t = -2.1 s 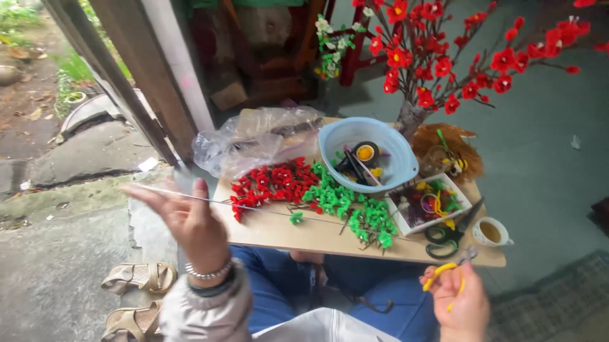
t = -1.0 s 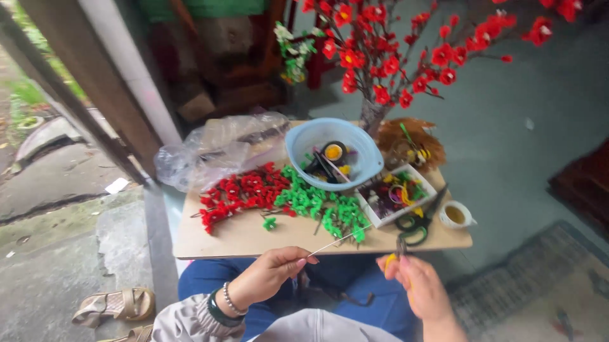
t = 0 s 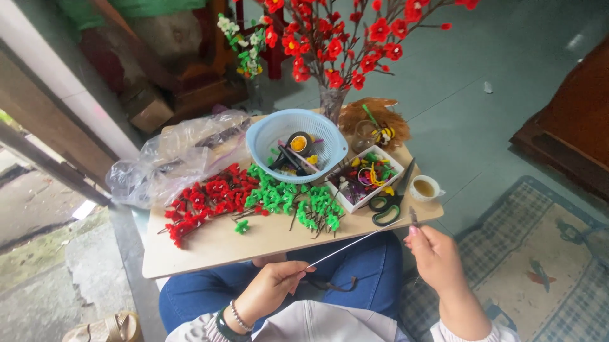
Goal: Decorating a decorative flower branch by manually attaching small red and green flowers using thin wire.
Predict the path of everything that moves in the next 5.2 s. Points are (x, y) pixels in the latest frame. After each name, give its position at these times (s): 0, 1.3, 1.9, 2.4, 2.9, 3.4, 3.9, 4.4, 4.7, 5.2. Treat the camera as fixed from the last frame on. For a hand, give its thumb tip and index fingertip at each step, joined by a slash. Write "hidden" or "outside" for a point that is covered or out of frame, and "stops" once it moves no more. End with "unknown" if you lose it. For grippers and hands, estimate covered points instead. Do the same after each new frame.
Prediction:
yellow-handled pliers: (415, 226) (423, 233) (436, 231) (438, 226) (444, 221) (431, 230) (434, 232) (523, 240) (507, 233) hidden
long thin silver wire: (306, 268) (315, 277) (341, 267) (339, 265) (367, 249) (376, 246) (381, 247) (377, 252) (360, 245) (344, 209)
left hand: (302, 273)/(313, 273) (302, 287)/(317, 281) (344, 272)/(359, 261) (340, 269)/(352, 263) (385, 252)/(404, 239) (399, 260)/(423, 221) (399, 257)/(424, 228) (288, 268)/(292, 271) (285, 259)/(276, 267) (278, 241)/(274, 246)
right hand: (414, 230)/(407, 245) (428, 230)/(427, 257) (441, 231)/(438, 259) (444, 229)/(443, 256) (453, 226)/(455, 254) (438, 232)/(417, 251) (443, 236)/(419, 256) (534, 248)/(518, 273) (518, 239)/(497, 265) (426, 243)/(414, 251)

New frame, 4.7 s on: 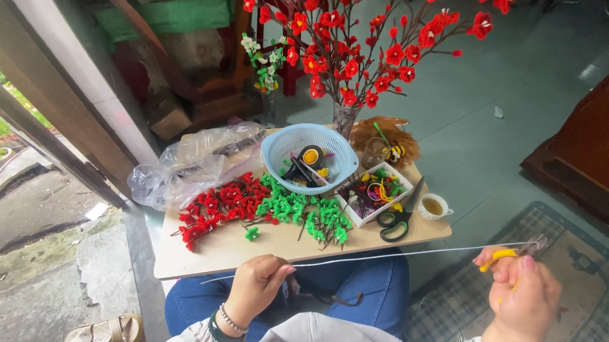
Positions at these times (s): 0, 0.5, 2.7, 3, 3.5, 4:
yellow-handled pliers: (514, 254) hidden (366, 304) stops
long thin silver wire: (367, 258) (352, 221) (339, 307) (334, 306) (296, 292) (293, 285)
left hand: (292, 268)/(283, 275) (287, 249)/(283, 254) (301, 312)/(297, 323) (297, 315)/(288, 323) (269, 298)/(268, 301) (260, 288)/(259, 290)
right hand: (526, 261)/(504, 286) (433, 262)/(421, 269) (383, 319)/(405, 309) (377, 314)/(389, 305) (387, 305)/(386, 296) (404, 283)/(394, 285)

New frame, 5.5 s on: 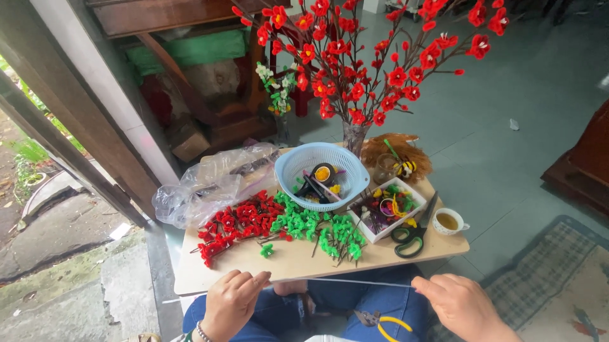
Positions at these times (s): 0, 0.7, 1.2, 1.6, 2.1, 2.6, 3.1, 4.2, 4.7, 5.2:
yellow-handled pliers: (382, 324) (382, 324) (382, 324) (382, 324) (382, 324) (382, 324) (382, 324) (403, 325) (416, 278) (416, 264)
long thin silver wire: (304, 278) (308, 264) (290, 270) (281, 287) (251, 290) (266, 305) (277, 284) (275, 238) (282, 250) (258, 265)
left hand: (259, 281)/(268, 275) (333, 264)/(340, 265) (320, 280)/(325, 279) (284, 290)/(303, 285) (286, 293)/(305, 290) (283, 305)/(300, 301) (270, 295)/(280, 293) (234, 246)/(232, 240) (257, 254)/(255, 248) (263, 262)/(262, 256)
right hand: (427, 291)/(416, 286) (412, 274)/(396, 266) (391, 295)/(379, 289) (392, 300)/(376, 292) (393, 301)/(375, 293) (396, 294)/(386, 298) (428, 264)/(437, 240) (408, 321)/(404, 324) (431, 283)/(410, 292) (423, 274)/(405, 279)

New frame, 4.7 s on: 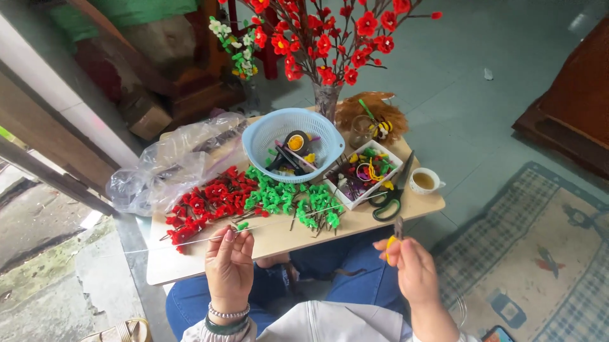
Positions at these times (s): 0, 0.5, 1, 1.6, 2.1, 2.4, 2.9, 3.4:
yellow-handled pliers: (394, 240) (393, 226) (393, 232) (386, 242) (390, 232) stops
long thin silver wire: (257, 227) (233, 245) (241, 241) (235, 238) (244, 254) (245, 247) (248, 261) (251, 263)
left hand: (230, 234)/(227, 228) (238, 242)/(236, 235) (240, 241)/(238, 235) (235, 239)/(234, 233) (243, 256)/(256, 247) (233, 249)/(244, 244) (239, 261)/(250, 257) (245, 269)/(255, 265)
right hand: (408, 243)/(388, 253) (400, 235)/(383, 242) (403, 236)/(391, 255) (401, 243)/(395, 269) (401, 230)/(393, 255) (395, 237)/(379, 256) (393, 229)/(390, 255) (395, 232)/(371, 240)

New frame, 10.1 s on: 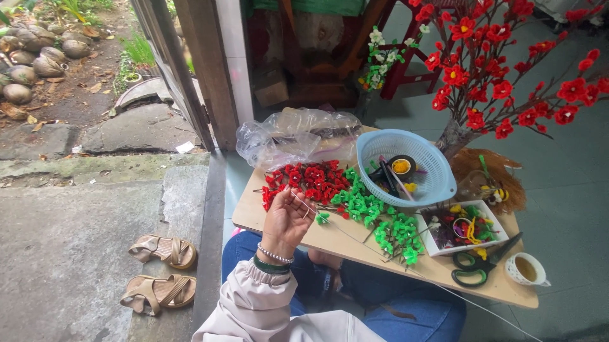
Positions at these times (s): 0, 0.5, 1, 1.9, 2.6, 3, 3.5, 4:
yellow-handled pliers: hidden outside (491, 331) (465, 320) (467, 320) (463, 318) (480, 325) (473, 327)
long thin silver wire: (404, 267) (392, 242) (369, 237) (303, 255) (312, 265) (314, 271) (332, 274) (325, 278)
left hand: (289, 188)/(294, 191) (273, 183)/(276, 181) (341, 220)/(352, 223) (382, 262)/(393, 277) (395, 283)/(400, 287) (397, 295)/(400, 295) (401, 293)/(403, 302) (402, 293)/(405, 301)

